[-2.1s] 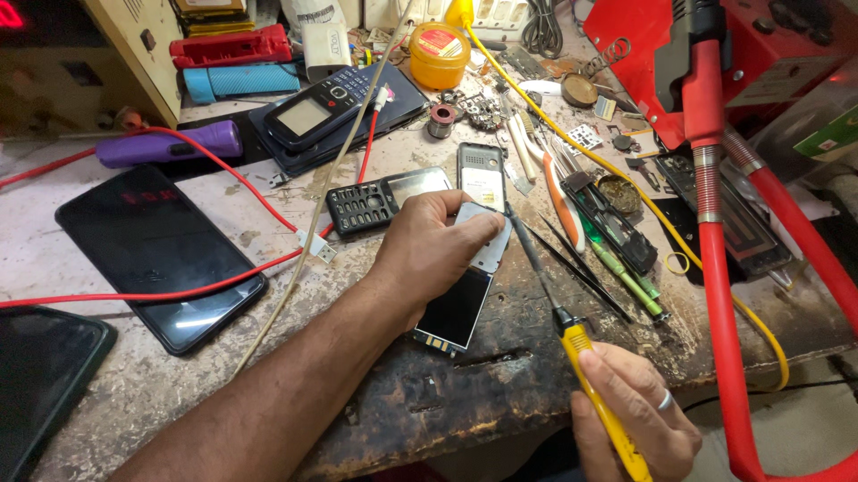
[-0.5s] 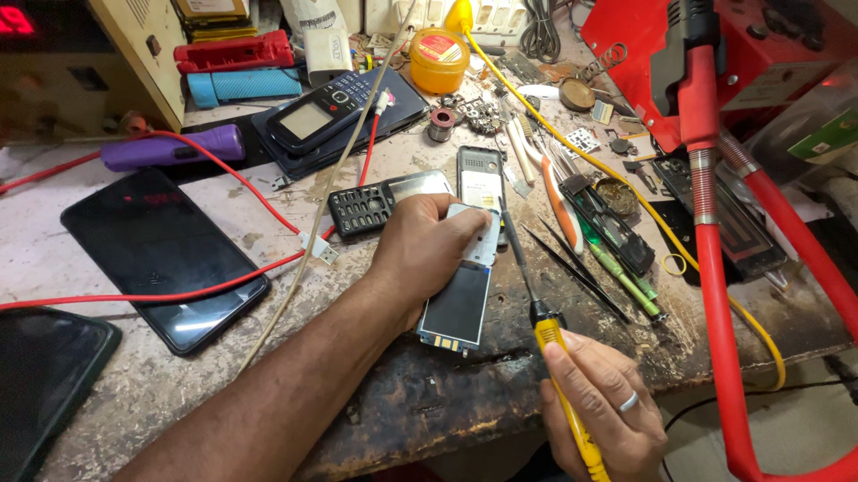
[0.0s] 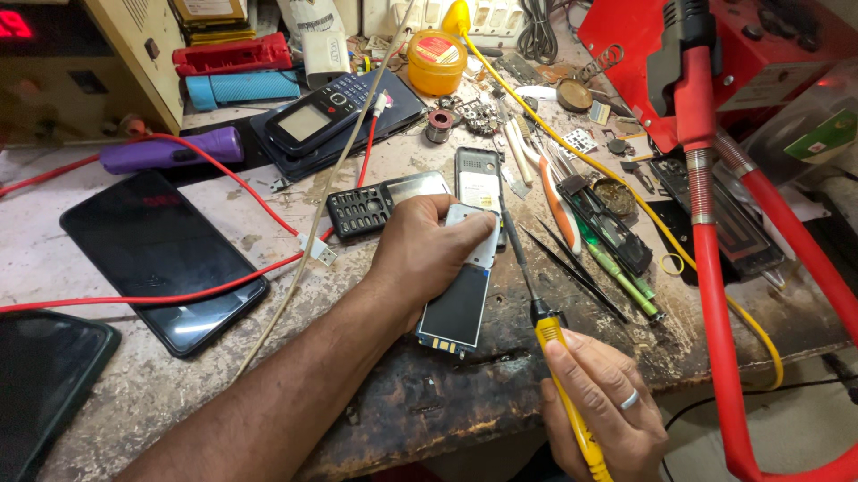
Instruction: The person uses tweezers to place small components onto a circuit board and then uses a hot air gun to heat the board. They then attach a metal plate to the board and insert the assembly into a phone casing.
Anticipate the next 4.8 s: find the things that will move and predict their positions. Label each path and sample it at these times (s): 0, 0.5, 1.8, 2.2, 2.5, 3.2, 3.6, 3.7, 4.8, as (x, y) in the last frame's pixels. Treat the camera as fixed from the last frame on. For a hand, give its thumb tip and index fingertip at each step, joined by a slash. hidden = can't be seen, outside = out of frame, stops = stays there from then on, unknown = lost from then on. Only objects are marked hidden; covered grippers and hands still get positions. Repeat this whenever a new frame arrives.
yellow soldering iron: (548, 332) (568, 330) (539, 327) (540, 324) (551, 325) (740, 174) (718, 50) (704, 40) (670, 58)
phone circuit board with screen: (463, 278) (462, 280) (471, 280) (465, 279) (464, 276) (469, 284) (467, 297) (466, 296) (474, 301)
left hand: (491, 219)/(491, 234) (496, 220)/(494, 228) (486, 213)/(497, 220) (487, 216)/(495, 224) (490, 211)/(494, 222) (516, 220)/(506, 229) (514, 237)/(507, 245) (509, 238)/(504, 245) (526, 236)/(520, 251)
right hand: (551, 377)/(559, 342) (563, 377)/(581, 341) (539, 374)/(544, 336) (542, 373)/(547, 334) (547, 372)/(560, 333) (743, 204)/(775, 187) (718, 49)/(735, 49) (698, 43)/(714, 41) (542, 233)/(514, 222)

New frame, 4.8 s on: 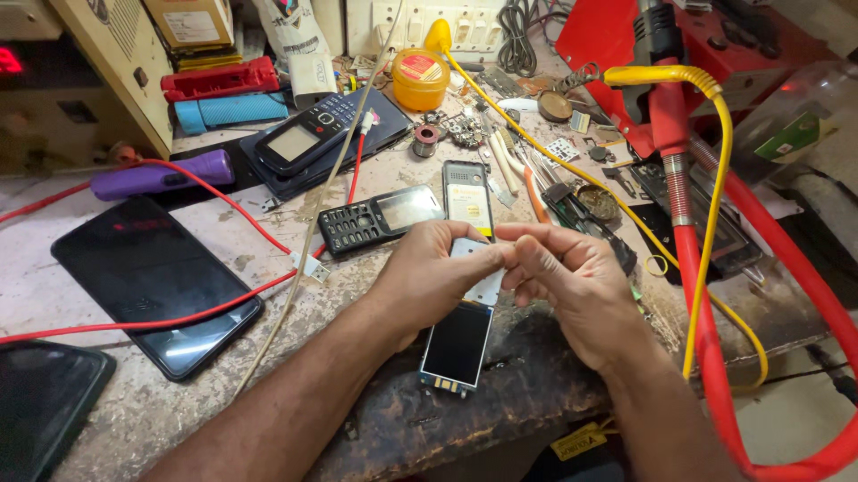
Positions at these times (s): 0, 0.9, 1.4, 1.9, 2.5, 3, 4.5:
phone circuit board with screen: (464, 313) (509, 247) (502, 261) (494, 291) (510, 280) (523, 273) (522, 276)
left hand: (510, 249)/(506, 263) (452, 181)/(462, 207) (480, 214)/(481, 218) (472, 219)/(477, 234) (453, 198)/(487, 224) (500, 250)/(477, 207) (492, 232)/(496, 221)
right hand: (526, 245)/(499, 235) (581, 258)/(580, 243) (538, 295)/(546, 248) (604, 255)/(616, 235) (504, 324)/(531, 256) (507, 312)/(541, 251) (504, 315)/(541, 258)

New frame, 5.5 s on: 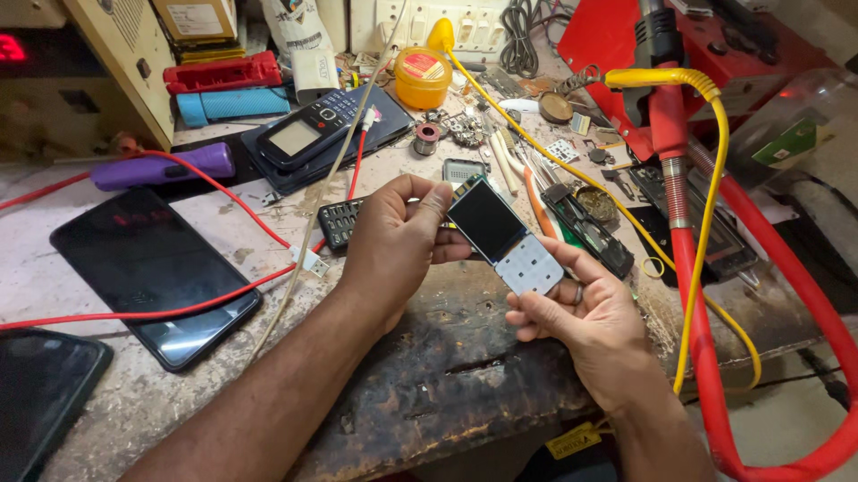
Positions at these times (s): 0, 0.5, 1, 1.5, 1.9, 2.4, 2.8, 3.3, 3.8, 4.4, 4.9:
phone circuit board with screen: (505, 240) (513, 248) (545, 242) (548, 242) (545, 244) (561, 237) (568, 240) (568, 238) (561, 241) (557, 258) (579, 268)
black phone front casing with keypad: (346, 222) (346, 222) (346, 222) (346, 222) (396, 209) (485, 219) (490, 252) (500, 293) (495, 270) (499, 315) (493, 297)
phone back housing with yellow-white battery: (465, 174) (465, 174) (465, 174) (465, 174) (465, 174) (465, 174) (465, 174) (465, 174) (465, 174) (465, 174) (456, 195)
left hand: (446, 188)/(454, 199) (456, 192)/(468, 205) (427, 237)/(397, 166) (386, 248)/(341, 181) (395, 243)/(369, 189) (464, 254)/(466, 228) (501, 310)/(510, 299) (530, 366)/(527, 350) (560, 379)/(521, 331) (513, 342)/(464, 251) (500, 306)/(465, 224)
right hand: (532, 297)/(536, 248) (547, 284)/(528, 263) (583, 273)/(555, 256) (586, 277)/(565, 260) (585, 278)/(562, 258) (606, 275)/(581, 254) (612, 276)/(584, 253) (615, 275)/(587, 251) (609, 274)/(578, 254) (625, 285)/(598, 260) (632, 294)/(639, 276)

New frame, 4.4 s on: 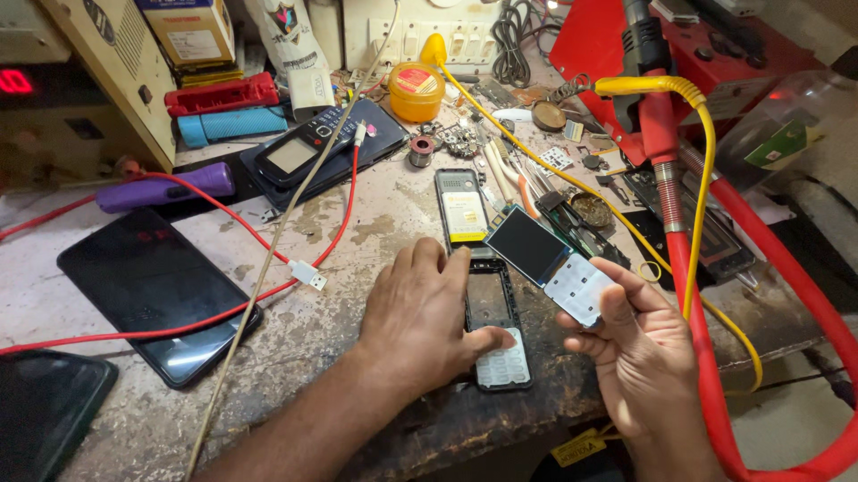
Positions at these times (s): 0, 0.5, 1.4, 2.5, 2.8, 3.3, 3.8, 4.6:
phone circuit board with screen: (551, 265) (573, 275) (554, 276) (530, 309) (533, 301) (521, 293) (508, 284) (494, 295)
black phone front casing with keypad: (495, 324) (488, 306) (481, 312) (473, 330) (502, 318) (523, 295) (494, 309) (486, 301)
phone back housing with yellow-white battery: (463, 212) (445, 208) (453, 205) stops
left hand: (509, 351)/(458, 260) (495, 314)/(458, 234) (484, 284)/(486, 252) (478, 255)/(478, 290) (480, 237)/(488, 284) (481, 247)/(496, 249) (466, 224)/(488, 218) (475, 237)/(497, 238)
right hand: (618, 290)/(591, 266) (626, 299)/(633, 280) (603, 286)/(613, 265) (572, 325)/(587, 299) (567, 322)/(580, 300) (582, 319)/(579, 294) (552, 352)/(544, 319) (495, 380)/(498, 344)

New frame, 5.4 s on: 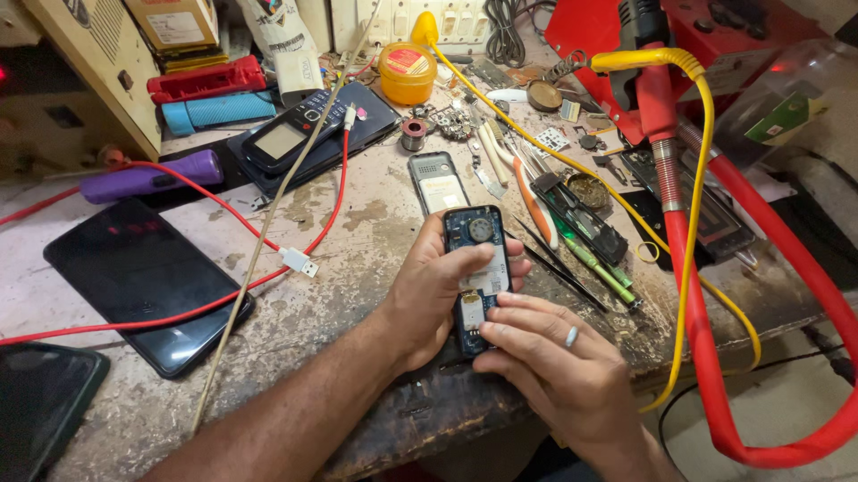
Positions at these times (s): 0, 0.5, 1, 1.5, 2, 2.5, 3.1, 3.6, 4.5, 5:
phone circuit board with screen: (480, 278) (477, 241) (502, 258) (502, 266) (518, 266) (514, 267) (515, 274) (522, 279) (564, 260) (544, 245)
black phone front casing with keypad: (475, 284) (475, 245) (501, 265) (501, 271) (518, 272) (514, 266) (515, 275) (527, 275) (565, 266) (548, 252)
left hand: (487, 248)/(484, 224) (479, 218)/(474, 197) (487, 238)/(483, 231) (497, 245)/(497, 238) (467, 220)/(506, 225) (474, 235)/(513, 229) (481, 233)/(514, 230) (500, 242)/(522, 237) (518, 258)/(543, 252) (514, 269)/(525, 248)
right hand: (486, 359)/(495, 321) (531, 295)/(529, 247) (580, 243)/(539, 240) (565, 253)/(539, 244) (523, 310)/(548, 233) (518, 296)/(537, 246) (518, 298)/(539, 247) (533, 281)/(535, 253) (650, 236)/(623, 213) (589, 203)/(577, 184)

